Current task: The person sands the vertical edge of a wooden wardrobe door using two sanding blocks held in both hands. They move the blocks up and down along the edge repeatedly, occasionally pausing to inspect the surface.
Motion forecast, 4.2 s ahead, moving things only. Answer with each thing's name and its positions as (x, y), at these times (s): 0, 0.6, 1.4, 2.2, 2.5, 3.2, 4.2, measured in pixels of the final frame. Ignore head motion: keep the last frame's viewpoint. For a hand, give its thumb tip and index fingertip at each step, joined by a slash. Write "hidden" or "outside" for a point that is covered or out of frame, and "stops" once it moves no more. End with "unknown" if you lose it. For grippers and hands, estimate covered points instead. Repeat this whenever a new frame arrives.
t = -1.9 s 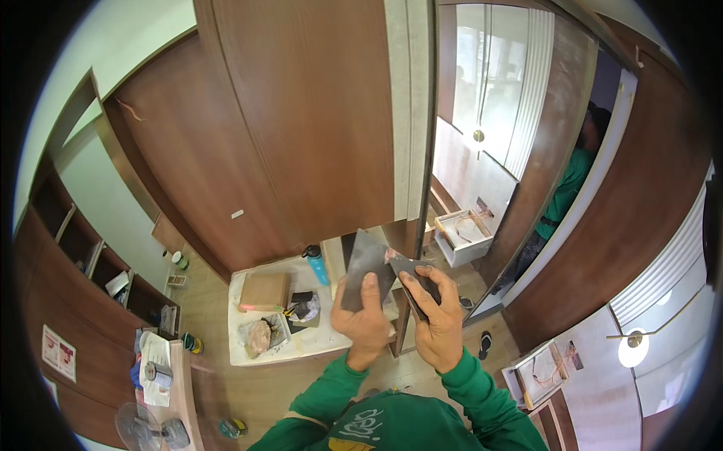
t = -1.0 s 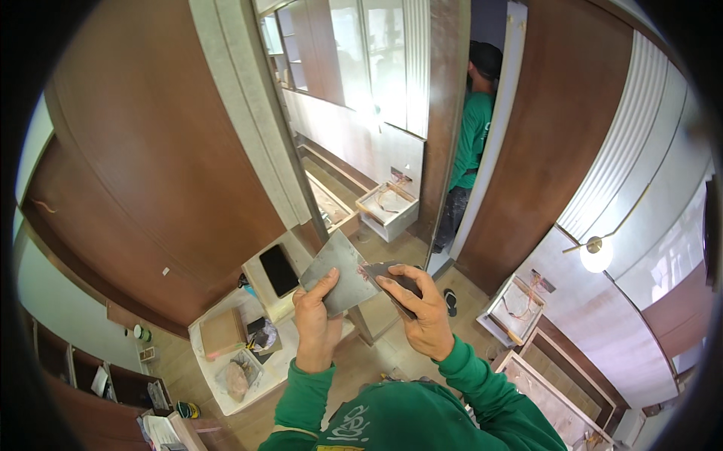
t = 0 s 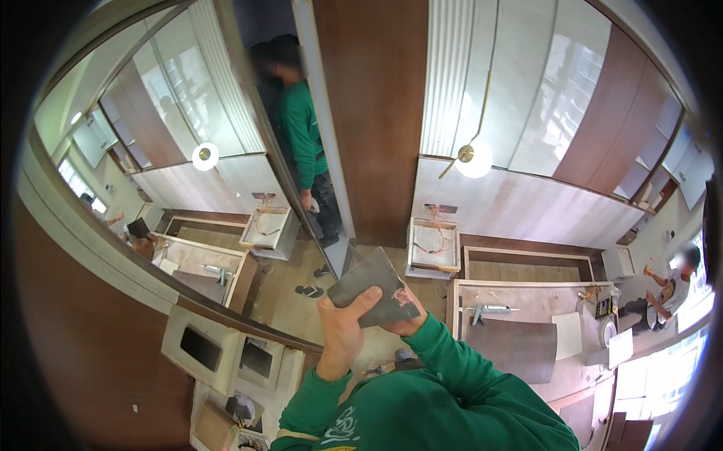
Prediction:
gray metal scraper blade: (374, 289) (345, 273) (324, 286) (287, 290) (285, 291) (255, 307) hidden
gray metal scraper blade: hidden (397, 283) (374, 290) (359, 281) (348, 284) (329, 301) (277, 307)
left hand: (371, 289)/(369, 272) (357, 282)/(352, 271) (315, 282)/(327, 273) (281, 289)/(281, 279) (284, 291)/(285, 287) (241, 303)/(250, 291) unknown
right hand: (381, 267)/(367, 271) (401, 276)/(404, 268) (385, 316)/(353, 300) (390, 304)/(343, 293) (379, 304)/(332, 301) (365, 309)/(318, 305) (283, 310)/(267, 301)

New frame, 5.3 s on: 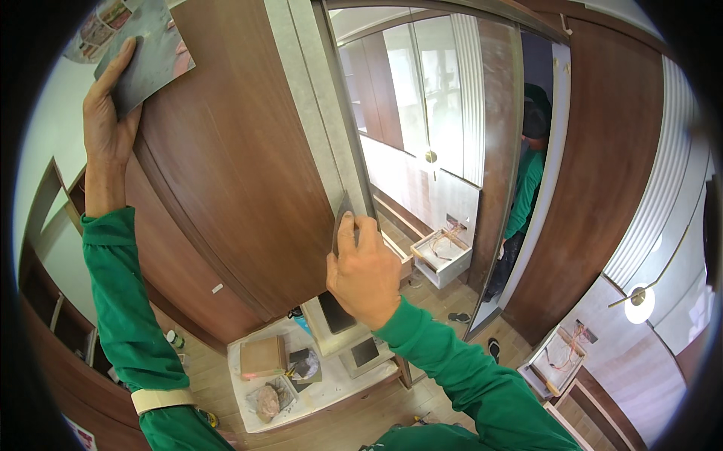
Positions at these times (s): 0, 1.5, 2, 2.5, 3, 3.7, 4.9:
gray metal scraper blade: (147, 56) (208, 49) (209, 50) (211, 47) (269, 153) (359, 286) (391, 313)
gray metal scraper blade: (341, 223) (381, 141) (383, 144) (385, 150) (395, 183) (458, 296) (435, 325)
left hand: (116, 52)/(133, 38) (127, 35)/(149, 11) (125, 38)/(147, 18) (125, 37)/(148, 16) (123, 39)/(146, 16) (340, 278)/(348, 264) (401, 317)/(389, 310)
right hand: (336, 251)/(343, 214) (415, 159)/(375, 178) (420, 163)/(376, 184) (417, 170)/(380, 184) (426, 208)/(374, 208) (466, 299)/(453, 272) (441, 317)/(432, 304)

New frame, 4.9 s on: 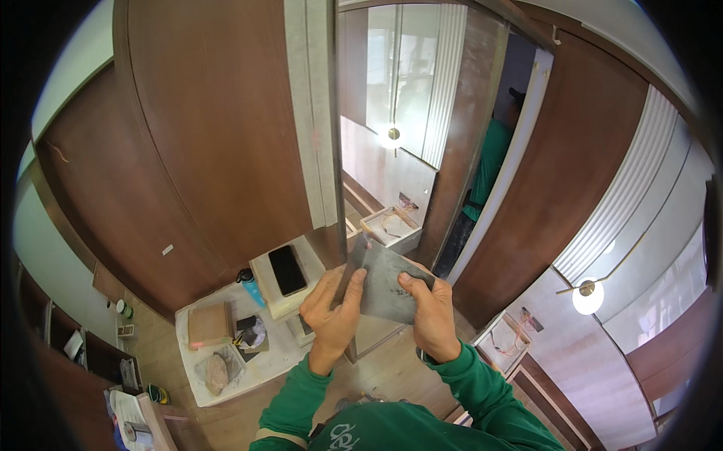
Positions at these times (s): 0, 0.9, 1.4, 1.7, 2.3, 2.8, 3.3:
gray metal scraper blade: (351, 268) (289, 406) (280, 401) (284, 396) stops
gray metal scraper blade: (394, 284) (362, 199) (355, 195) (356, 195) (358, 187) (358, 178) (360, 173)
left hand: (360, 274)/(349, 265) (287, 406)/(291, 406) (278, 400)/(283, 401) (282, 396)/(286, 398) (283, 394)/(287, 396) (284, 390)/(287, 394) (284, 389)/(287, 391)
right hand: (400, 276)/(391, 264) (384, 216)/(353, 219) (380, 215)/(348, 216) (378, 214)/(349, 214) (383, 207)/(349, 211) (383, 196)/(349, 202) (386, 190)/(351, 197)

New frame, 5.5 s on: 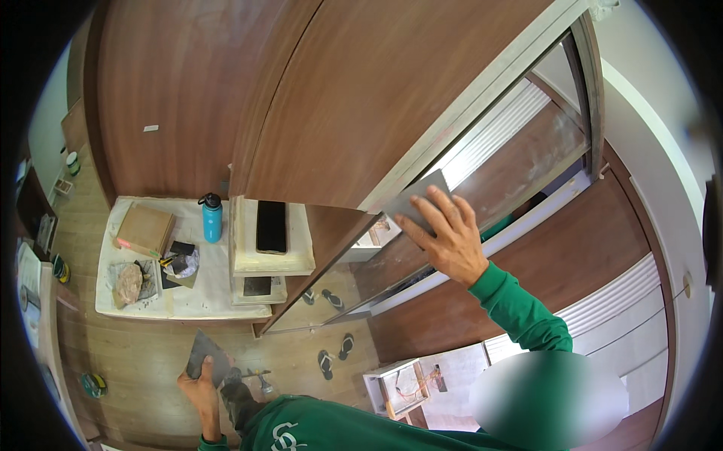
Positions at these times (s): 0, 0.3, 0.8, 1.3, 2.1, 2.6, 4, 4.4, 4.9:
gray metal scraper blade: (208, 359) (212, 349) (291, 282) (305, 273) (305, 298) outside outside stops
gray metal scraper blade: (421, 203) (403, 217) (373, 299) (346, 321) (347, 320) (468, 181) (449, 150) (456, 141) (462, 134)
left hand: (207, 357)/(209, 358) (212, 349)/(212, 347) (289, 285)/(289, 270) (307, 270)/(304, 257) (312, 305)/(300, 293) outside outside outside outside
right hand: (424, 231)/(401, 212) (404, 241)/(382, 217) (377, 310)/(370, 283) (356, 336)/(351, 313) (363, 316)/(350, 303) (464, 221)/(442, 194) (458, 182)/(427, 167) (465, 176)/(436, 160) (474, 172)/(441, 152)

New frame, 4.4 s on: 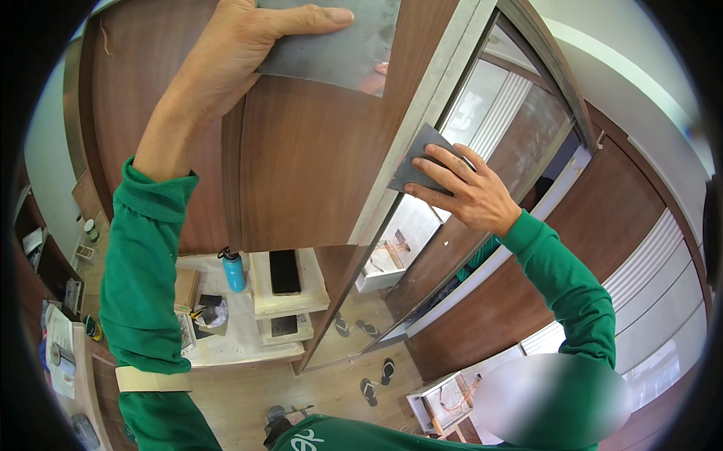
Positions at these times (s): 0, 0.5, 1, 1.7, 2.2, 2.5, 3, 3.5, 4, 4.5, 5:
gray metal scraper blade: (330, 41) (330, 44) (331, 46) (346, 229) (356, 274) (354, 274) (316, 306) (242, 384) (240, 380) (244, 377) (247, 379)
gray metal scraper blade: (425, 163) (428, 155) (437, 168) (416, 295) (395, 322) (395, 326) (400, 302) (429, 194) (420, 178) (418, 184) (416, 188)
left hand: (340, 20)/(329, 22) (337, 25)/(325, 24) (341, 23)/(331, 22) (348, 224)/(346, 203) (360, 271)/(356, 260) (361, 281)/(353, 279) (318, 315)/(312, 311) (242, 385)/(238, 379) (240, 382)/(239, 377) (242, 379)/(241, 375) (248, 380)/(247, 375)
right hand: (443, 194)/(409, 187) (451, 188)/(411, 178) (446, 200)/(416, 173) (429, 302)/(416, 275) (396, 331)/(393, 307) (413, 324)/(404, 303) (408, 307)/(402, 283) (439, 230)/(407, 213) (433, 214)/(400, 201) (442, 229)/(396, 207) (441, 228)/(394, 211)

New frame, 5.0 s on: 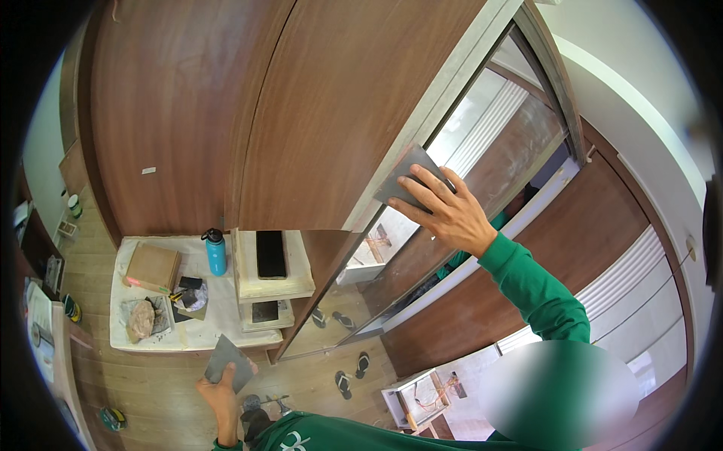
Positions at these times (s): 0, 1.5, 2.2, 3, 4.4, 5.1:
gray metal scraper blade: (229, 364) (315, 296) (322, 296) (318, 298) (330, 167) outside
gray metal scraper blade: (412, 180) (362, 316) (365, 326) (355, 331) (416, 280) (487, 92)
left hand: (230, 365)/(230, 360) (312, 295)/(309, 283) (335, 308)/(325, 288) (315, 310)/(317, 299) (329, 165)/(302, 143) outside
right hand: (433, 222)/(390, 200) (363, 320)/(355, 295) (381, 327)/(380, 314) (358, 354)/(356, 334) (417, 313)/(399, 290) (497, 123)/(461, 109)

